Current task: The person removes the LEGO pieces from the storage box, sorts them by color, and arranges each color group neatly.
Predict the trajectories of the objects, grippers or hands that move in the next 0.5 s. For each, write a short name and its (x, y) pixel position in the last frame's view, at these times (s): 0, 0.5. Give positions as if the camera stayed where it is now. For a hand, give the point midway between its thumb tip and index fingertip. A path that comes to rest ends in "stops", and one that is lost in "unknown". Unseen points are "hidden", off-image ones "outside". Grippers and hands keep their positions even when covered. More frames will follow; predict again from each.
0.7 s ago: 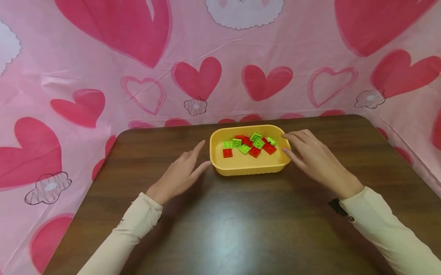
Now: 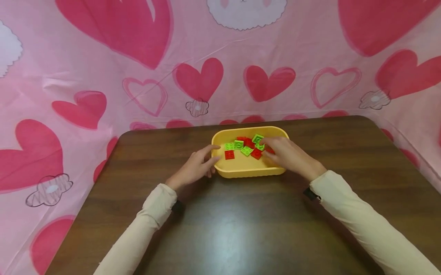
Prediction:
right hand: (261, 151) (253, 156)

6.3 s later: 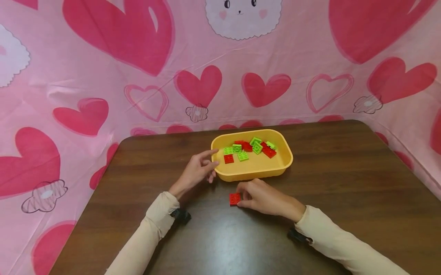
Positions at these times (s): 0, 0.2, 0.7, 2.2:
right hand: (236, 203) (237, 202) (236, 201) (260, 158)

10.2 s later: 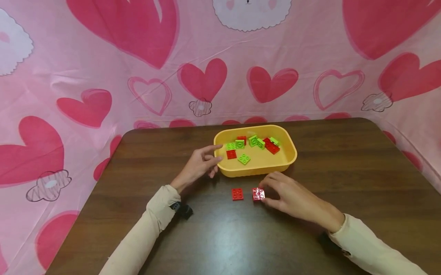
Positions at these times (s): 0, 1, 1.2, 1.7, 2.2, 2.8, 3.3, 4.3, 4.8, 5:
red square LEGO piece: (258, 194) (249, 194) (249, 193) stops
right hand: (262, 197) (252, 197) (251, 197) (249, 198) (248, 199) (255, 184) (266, 168) (275, 148) stops

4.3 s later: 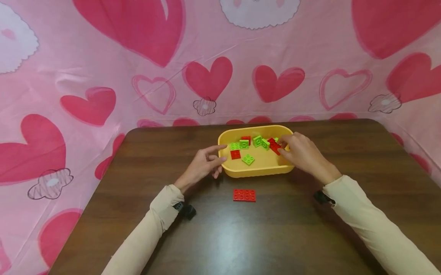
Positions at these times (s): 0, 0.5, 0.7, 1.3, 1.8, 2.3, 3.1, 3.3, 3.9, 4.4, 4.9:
red square LEGO piece: (277, 149) (275, 147) (275, 147) (271, 151) (272, 153) (271, 153) (272, 149) (272, 151) (271, 155) (271, 162) (269, 176)
right hand: (280, 148) (279, 149) (279, 148) (272, 152) (273, 154) (273, 155) (275, 151) (275, 153) (274, 158) (274, 166) (273, 180)

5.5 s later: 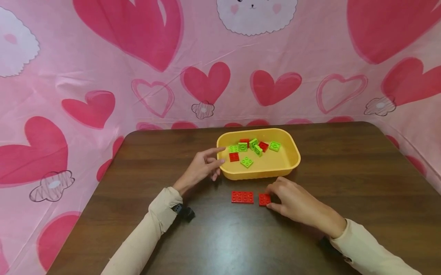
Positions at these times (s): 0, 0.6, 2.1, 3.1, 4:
right hand: (268, 204) (264, 202) (267, 189) (279, 161) (270, 148)

